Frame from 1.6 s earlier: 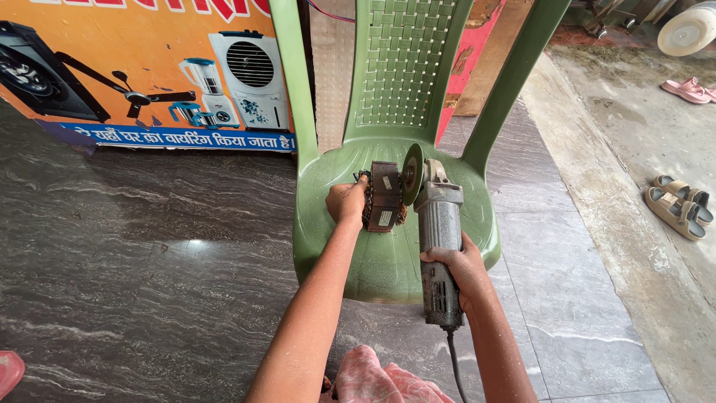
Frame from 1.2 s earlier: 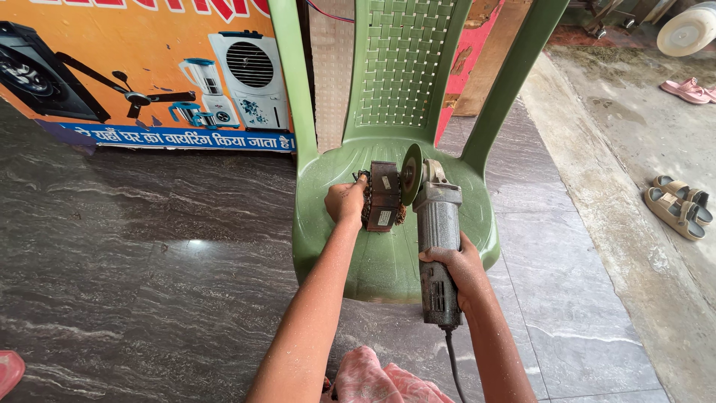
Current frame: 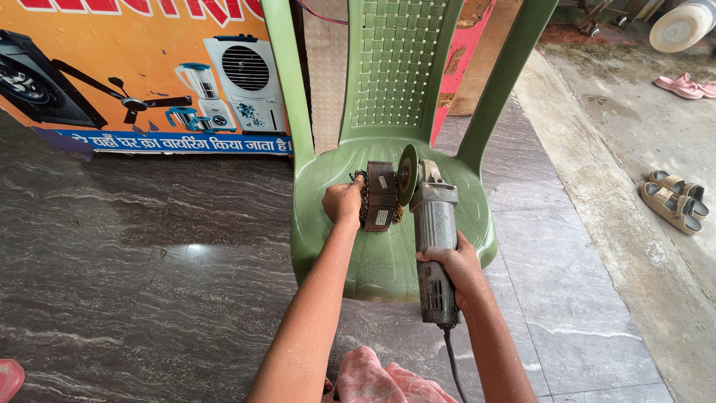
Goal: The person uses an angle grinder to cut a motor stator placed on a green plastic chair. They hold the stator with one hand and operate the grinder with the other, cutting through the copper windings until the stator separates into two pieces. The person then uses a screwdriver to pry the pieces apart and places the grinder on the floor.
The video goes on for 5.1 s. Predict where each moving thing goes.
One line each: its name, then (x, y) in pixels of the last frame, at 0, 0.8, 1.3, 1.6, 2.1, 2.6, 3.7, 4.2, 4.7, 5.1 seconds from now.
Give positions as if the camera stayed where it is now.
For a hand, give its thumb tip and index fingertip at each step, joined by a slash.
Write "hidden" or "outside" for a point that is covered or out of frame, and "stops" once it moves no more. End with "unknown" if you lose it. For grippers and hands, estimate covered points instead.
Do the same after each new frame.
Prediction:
gray angle grinder with green disc: (434, 231) (437, 235) (437, 234) (438, 234) (439, 232) (482, 193) (528, 242) (532, 224) (502, 234) (478, 241)
motor stator with copper windings: (379, 197) (382, 200) (382, 200) (384, 200) (386, 200) (405, 217) (409, 207) (394, 202) (398, 207) (400, 206)
left hand: (361, 178)/(359, 192) (363, 182)/(360, 191) (366, 182)/(361, 197) (366, 183)/(362, 197) (368, 182)/(361, 201) (375, 187)/(367, 191) (391, 185)/(394, 198) (377, 175)/(381, 192) (378, 181)/(384, 195) (381, 186)/(386, 197)
right hand: (422, 256)/(438, 234) (424, 259)/(439, 237) (425, 259)/(440, 238) (426, 259)/(441, 238) (428, 257)/(441, 237) (472, 213)/(481, 199) (527, 259)/(504, 246) (519, 249)/(511, 219) (483, 256)/(485, 240) (460, 263)/(474, 245)

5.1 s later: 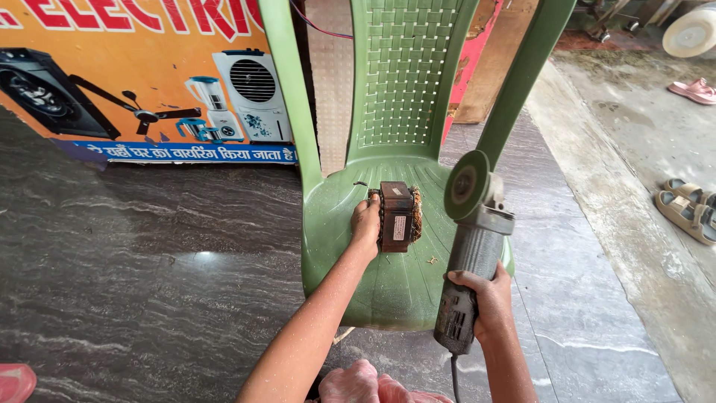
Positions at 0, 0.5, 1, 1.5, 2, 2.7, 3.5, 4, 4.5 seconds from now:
gray angle grinder with green disc: (473, 253) (456, 247) (457, 243) (452, 245) (446, 244) stops
left hand: (376, 196)/(382, 207) (377, 187)/(376, 197) (373, 184)/(379, 188) (371, 187)/(375, 187) (372, 195)/(377, 194) stops
right hand: (455, 275)/(470, 257) (440, 275)/(455, 250) (438, 270)/(454, 243) (435, 270)/(451, 242) (431, 270)/(445, 244) (433, 272)/(449, 245) (433, 271)/(449, 246) (433, 270)/(447, 245) (433, 265)/(446, 241)

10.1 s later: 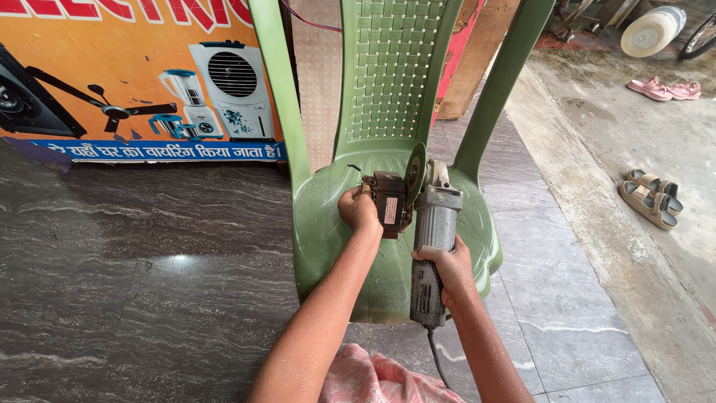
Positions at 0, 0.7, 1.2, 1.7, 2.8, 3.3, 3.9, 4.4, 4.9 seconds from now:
gray angle grinder with green disc: (433, 231) (434, 233) (434, 235) (434, 235) (435, 238) (435, 241) (436, 242) (486, 253) (484, 259)
right hand: (418, 254)/(432, 237) (418, 255)/(432, 239) (418, 258)/(432, 239) (417, 257)/(430, 239) (419, 261)/(432, 245) (420, 263)/(434, 246) (421, 264)/(435, 248) (470, 270)/(478, 258) (471, 280)/(474, 267)

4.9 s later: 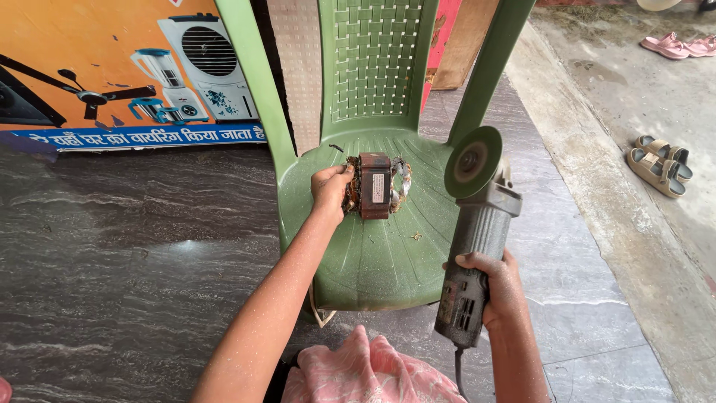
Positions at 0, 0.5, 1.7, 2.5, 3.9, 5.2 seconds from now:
gray angle grinder with green disc: (478, 236) (454, 248) (441, 245) (442, 246) (435, 248) (434, 251)
left hand: (351, 168)/(354, 168) (348, 171)/(348, 193) (349, 183)/(351, 197) (354, 180)/(356, 195) stops
right hand: (464, 259)/(468, 245) (444, 270)/(449, 251) (431, 268)/(439, 247) (432, 268)/(439, 246) (423, 272)/(433, 250) (423, 276)/(432, 253)

